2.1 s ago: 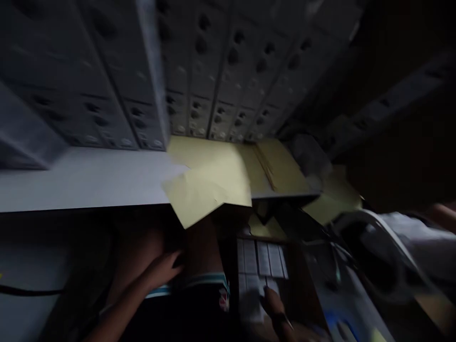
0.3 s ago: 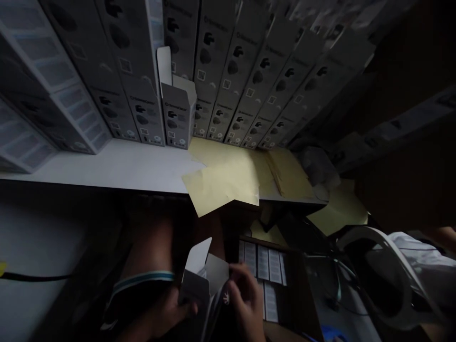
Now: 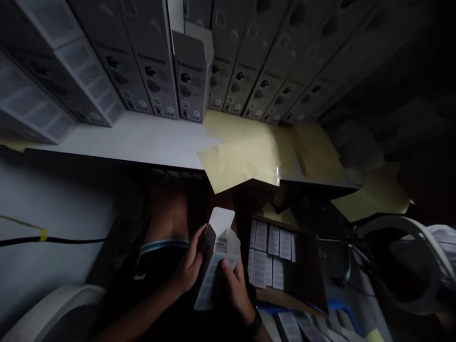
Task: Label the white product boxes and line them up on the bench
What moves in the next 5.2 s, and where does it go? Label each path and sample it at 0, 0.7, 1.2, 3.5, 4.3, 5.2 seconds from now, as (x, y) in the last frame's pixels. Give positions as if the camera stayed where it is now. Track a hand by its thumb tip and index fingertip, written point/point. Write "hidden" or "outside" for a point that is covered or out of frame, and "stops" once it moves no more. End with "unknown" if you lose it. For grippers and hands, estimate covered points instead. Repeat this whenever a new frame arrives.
white product box: (217, 264) (202, 271) (200, 278) (166, 133) (171, 131) (171, 131)
yellow label backing sheet: (235, 163) (235, 163) (235, 163) (239, 161) (244, 224) (240, 227)
left hand: (203, 248)/(204, 229) (204, 263)/(209, 260) (207, 254)/(210, 246) (173, 139)/(133, 109) (218, 209)/(223, 199) (225, 248)/(220, 211)
right hand: (224, 261)/(225, 239) (233, 241)/(220, 228) (213, 262)/(213, 245) (276, 183)/(279, 180) (257, 259)/(255, 256) (262, 209)/(257, 209)

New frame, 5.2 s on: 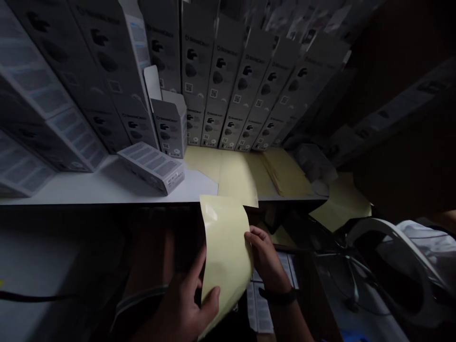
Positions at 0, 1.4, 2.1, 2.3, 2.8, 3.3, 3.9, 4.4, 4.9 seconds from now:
yellow label backing sheet: (224, 256) (210, 285) (206, 296) (207, 296) (204, 289) (204, 293) (198, 304) (198, 307) (249, 185)
left hand: (213, 284)/(205, 242) (209, 276)/(207, 277) (195, 283)/(189, 280) (195, 280)/(190, 279) (194, 273)/(191, 273) (206, 287)/(198, 266) (201, 289)/(200, 291) (194, 286)/(197, 292) (143, 257)/(150, 262)
right hand: (245, 233)/(242, 234) (212, 278)/(214, 293) (199, 292)/(202, 297) (200, 292)/(203, 295) (204, 282)/(211, 294) (215, 283)/(210, 285) (204, 292)/(215, 305) (202, 294)/(205, 304) (258, 182)/(254, 180)

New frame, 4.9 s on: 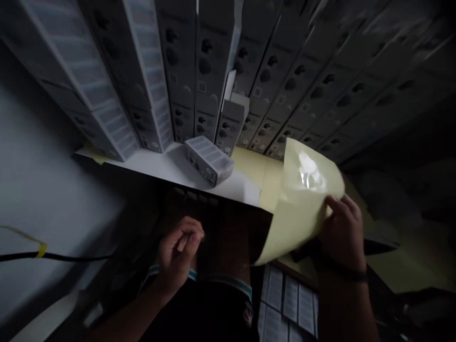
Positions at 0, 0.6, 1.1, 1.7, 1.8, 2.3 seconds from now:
yellow label backing sheet: (301, 199) (285, 209) (279, 208) stops
left hand: (196, 234)/(199, 241) (218, 205)/(219, 213) (233, 196)/(234, 202) (230, 176)/(222, 157) (229, 174)/(224, 158) (227, 173)/(223, 161)
right hand: (315, 199)/(308, 195) (279, 182)/(280, 181) (253, 206)/(251, 198) (242, 172)/(240, 174) (239, 171)/(236, 172) (231, 172)/(229, 172)

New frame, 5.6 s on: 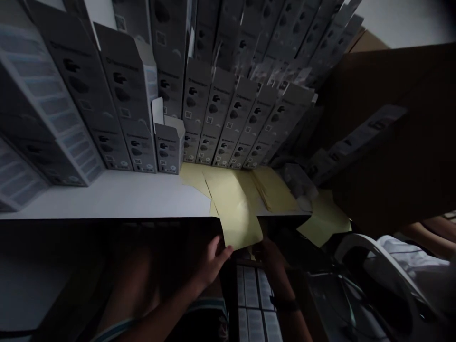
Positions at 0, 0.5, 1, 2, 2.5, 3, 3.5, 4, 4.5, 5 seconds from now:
white product box: (169, 147) (169, 147) (169, 147) (154, 240) (170, 292) (183, 331) (172, 333) outside outside outside
yellow label backing sheet: (234, 209) (202, 225) (204, 212) (203, 205) stops
left hand: (233, 245)/(232, 241) (188, 258)/(185, 269) (189, 231)/(189, 235) (165, 289)/(116, 246) unknown

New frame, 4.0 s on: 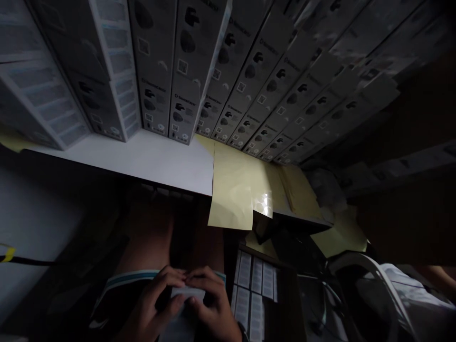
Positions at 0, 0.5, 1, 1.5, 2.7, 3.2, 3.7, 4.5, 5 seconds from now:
white product box: (184, 312) (185, 325) (185, 318) (235, 321) outside outside outside outside outside
yellow label backing sheet: (232, 190) (232, 190) (232, 190) (232, 201) (192, 232) (187, 314) (179, 292) (160, 246) (160, 253)
left hand: (182, 292)/(183, 287) (176, 308)/(188, 300) (179, 299)/(185, 294) outside/(231, 333) (199, 289)/(202, 283) unknown
right hand: (189, 304)/(184, 283) (198, 309)/(181, 290) (236, 264)/(227, 255) (248, 231)/(246, 232) (203, 296)/(205, 311) (184, 321)/(176, 320) (198, 300)/(203, 312) (168, 308)/(178, 323) (215, 233)/(211, 240)

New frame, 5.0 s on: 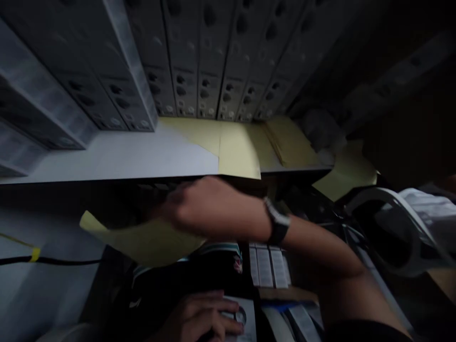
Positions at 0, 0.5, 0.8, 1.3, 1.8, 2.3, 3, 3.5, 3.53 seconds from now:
white product box: (231, 318) (228, 294) (213, 284) (223, 282) (221, 281) (221, 279) (217, 282) (236, 252) (240, 247)
yellow label backing sheet: (146, 239) (206, 142) (202, 139) stops
right hand: (177, 207)/(180, 215) (233, 127)/(232, 120) (211, 247)/(212, 247) (233, 248)/(233, 254) (233, 265)/(227, 264) (230, 266)/(225, 268) (223, 270)/(220, 266) (232, 277)/(252, 239) (235, 276)/(254, 239)

